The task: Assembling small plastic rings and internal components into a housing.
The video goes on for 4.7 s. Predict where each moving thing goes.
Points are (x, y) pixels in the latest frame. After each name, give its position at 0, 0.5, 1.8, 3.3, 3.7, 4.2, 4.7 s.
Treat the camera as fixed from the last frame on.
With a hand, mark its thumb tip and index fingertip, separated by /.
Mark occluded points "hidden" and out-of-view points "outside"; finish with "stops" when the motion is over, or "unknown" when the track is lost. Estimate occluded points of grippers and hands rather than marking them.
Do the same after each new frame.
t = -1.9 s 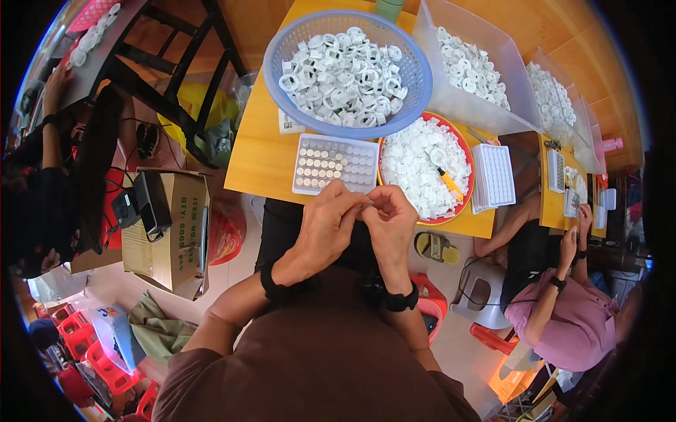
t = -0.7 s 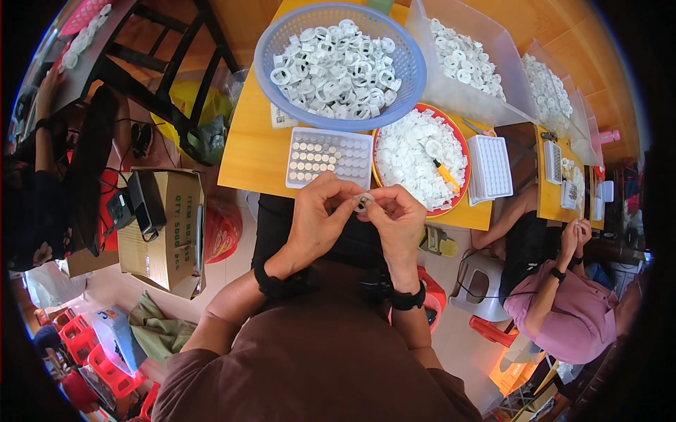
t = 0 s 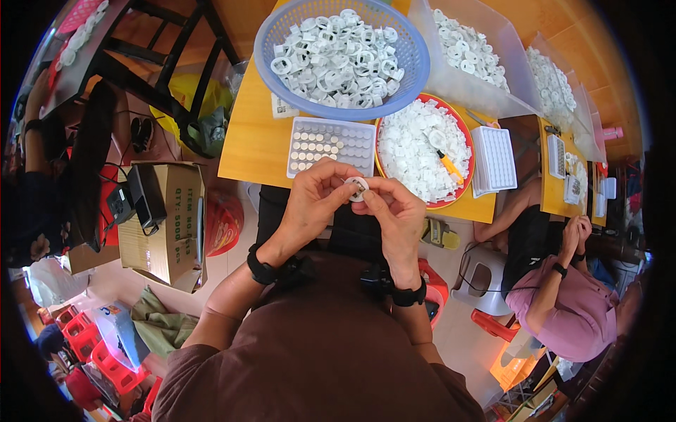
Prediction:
yellow-handled screwdriver: (450, 166) (450, 166) (450, 166) (450, 166) (447, 163) (445, 164) (438, 189)
left hand: (357, 186)/(360, 179) (357, 185)/(362, 179) (350, 175)/(371, 169) (358, 173)/(373, 179) (340, 164)/(362, 173) (342, 162)/(364, 173) (345, 164)/(370, 171)
right hand: (367, 193)/(365, 183) (368, 193)/(367, 183) (377, 187)/(377, 177) (381, 188)/(383, 182) (448, 174)/(454, 163) (448, 171)/(451, 158) (444, 195)/(440, 182)

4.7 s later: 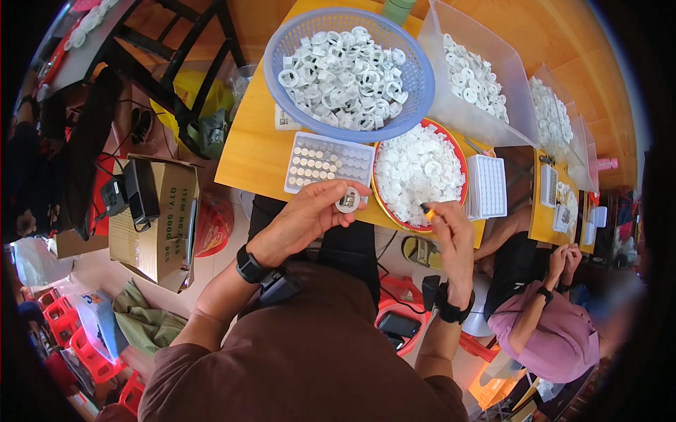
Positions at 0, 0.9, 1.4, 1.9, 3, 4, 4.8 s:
round white plastic housing with metal contacts: (348, 199) (339, 209) (338, 213) (340, 214) (299, 222) (324, 228) (341, 222)
yellow-handled screwdriver: (430, 214) (396, 247) (387, 246) (373, 240) (429, 195) (432, 203) (432, 203)
left hand: (342, 183)/(365, 192) (341, 183)/(366, 203) (345, 187)/(364, 214) (347, 187)/(361, 216) (300, 192)/(321, 226) (328, 202)/(347, 229) (345, 198)/(362, 216)
right hand: (435, 219)/(432, 207) (383, 249)/(389, 229) (376, 249)/(383, 231) (371, 249)/(375, 232) (430, 207)/(436, 194) (366, 274)/(364, 268) (354, 226)/(355, 221)

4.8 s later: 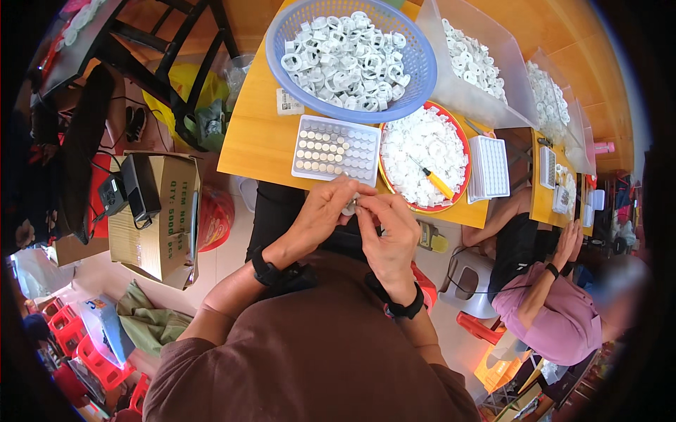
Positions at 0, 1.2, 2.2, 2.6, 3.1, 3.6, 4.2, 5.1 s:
round white plastic housing with metal contacts: (351, 205) (351, 204) (360, 206) (362, 207) (363, 204) (363, 200) (367, 197) (369, 196)
left hand: (354, 180)/(371, 198) (354, 180)/(373, 199) (355, 192)/(375, 191) (353, 199)/(365, 193) (357, 196)/(368, 190) (358, 194)/(369, 188) (363, 189)/(375, 185) (363, 185)/(372, 184)
right hand: (364, 209)/(366, 203) (358, 211)/(360, 203) (374, 210)/(378, 204) (372, 212)/(378, 208) (373, 207)/(376, 202) (368, 204)/(371, 196) (374, 196)/(377, 194) (379, 188)/(382, 185)

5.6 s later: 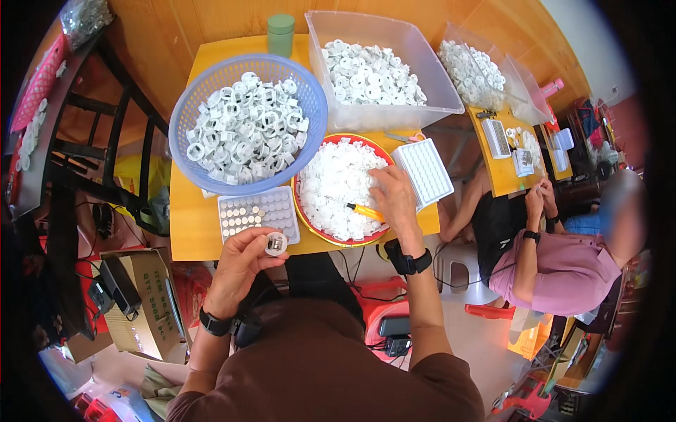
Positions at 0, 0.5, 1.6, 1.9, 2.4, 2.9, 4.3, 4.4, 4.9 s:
round white plastic housing with metal contacts: (276, 244) (272, 246) (256, 252) (246, 254) (230, 275) (208, 286) (246, 299) (237, 288) (236, 258)
round white plastic shell: hidden (384, 183) (371, 179) (362, 168) (105, 135) (43, 152) hidden hidden hidden
left hand: (262, 236)/(276, 231) (260, 239)/(272, 235) (241, 245)/(256, 238) (233, 248)/(247, 241) (218, 273)/(231, 261) (198, 285)/(207, 274) (233, 291)/(249, 286) (225, 282)/(242, 277) (222, 256)/(236, 245)
right hand: (379, 189)/(377, 172) (394, 187)/(386, 171) (358, 184)/(363, 174) (358, 173)/(363, 165) (102, 144)/(110, 134) (39, 152)/(44, 137) (195, 227)/(187, 180) (353, 240)/(331, 211) (306, 240)/(303, 232)

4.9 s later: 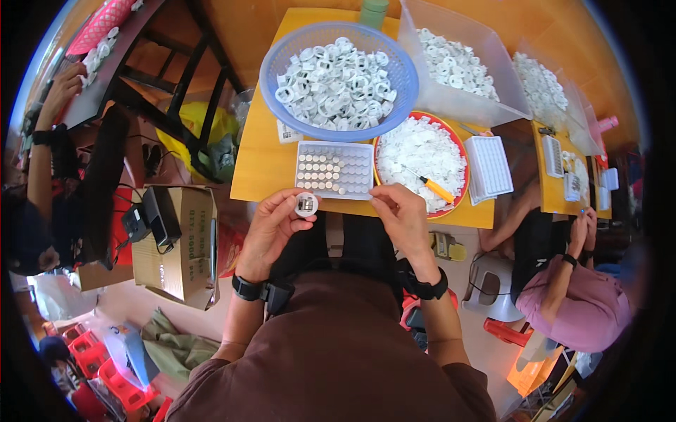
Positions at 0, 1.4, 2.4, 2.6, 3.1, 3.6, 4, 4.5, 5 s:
round white plastic housing with metal contacts: (305, 205) (315, 202) (318, 200) (323, 200) (321, 202) (334, 204) (346, 203) (347, 206) (348, 208)
small white plastic battery cover: hidden hidden hidden hidden hidden (416, 178) (389, 191) (350, 206) (348, 211)
left hand: (292, 200)/(308, 193) (301, 194)/(315, 188) (303, 192)/(317, 187) (309, 192)/(323, 187) (307, 195)/(321, 190) (322, 196)/(335, 191) (333, 195)/(347, 192) (337, 198)/(350, 193) (340, 201)/(351, 196)
right hand: (376, 203)/(375, 195) (437, 161)/(438, 157) (431, 160)/(432, 148) (428, 162)/(429, 150) (427, 158)/(431, 151) (421, 171)/(419, 162) (395, 193)/(391, 181) (358, 209)/(354, 201) (358, 207)/(358, 200)

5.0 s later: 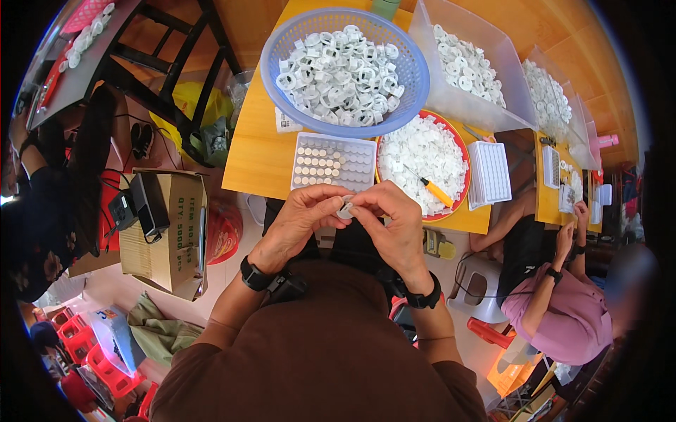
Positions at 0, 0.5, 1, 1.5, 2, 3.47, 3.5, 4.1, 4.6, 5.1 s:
round white plastic housing with metal contacts: (346, 208) (349, 211) (358, 210) (364, 205) (361, 206) (379, 204) (379, 204) (365, 201) (519, 70) hidden
small white plastic battery cover: (346, 211) (348, 214) (357, 210) (364, 205) hidden hidden hidden hidden hidden hidden
left hand: (338, 199)/(349, 194) (341, 201)/(353, 196) (352, 202)/(362, 196) (362, 202)/(367, 196) (360, 200)/(363, 199) (363, 206)/(376, 191) (365, 205)/(377, 191) (360, 206)/(365, 196) (339, 193)/(344, 176) (303, 177)/(311, 169)
right hand: (357, 208)/(358, 201) (359, 211)/(359, 203) (365, 211)/(367, 200) (369, 208)/(372, 200) (364, 204)/(369, 201) (375, 214)/(383, 193) (376, 214)/(384, 194) (367, 208)/(374, 199) (511, 112)/(518, 97) (429, 185)/(434, 174)

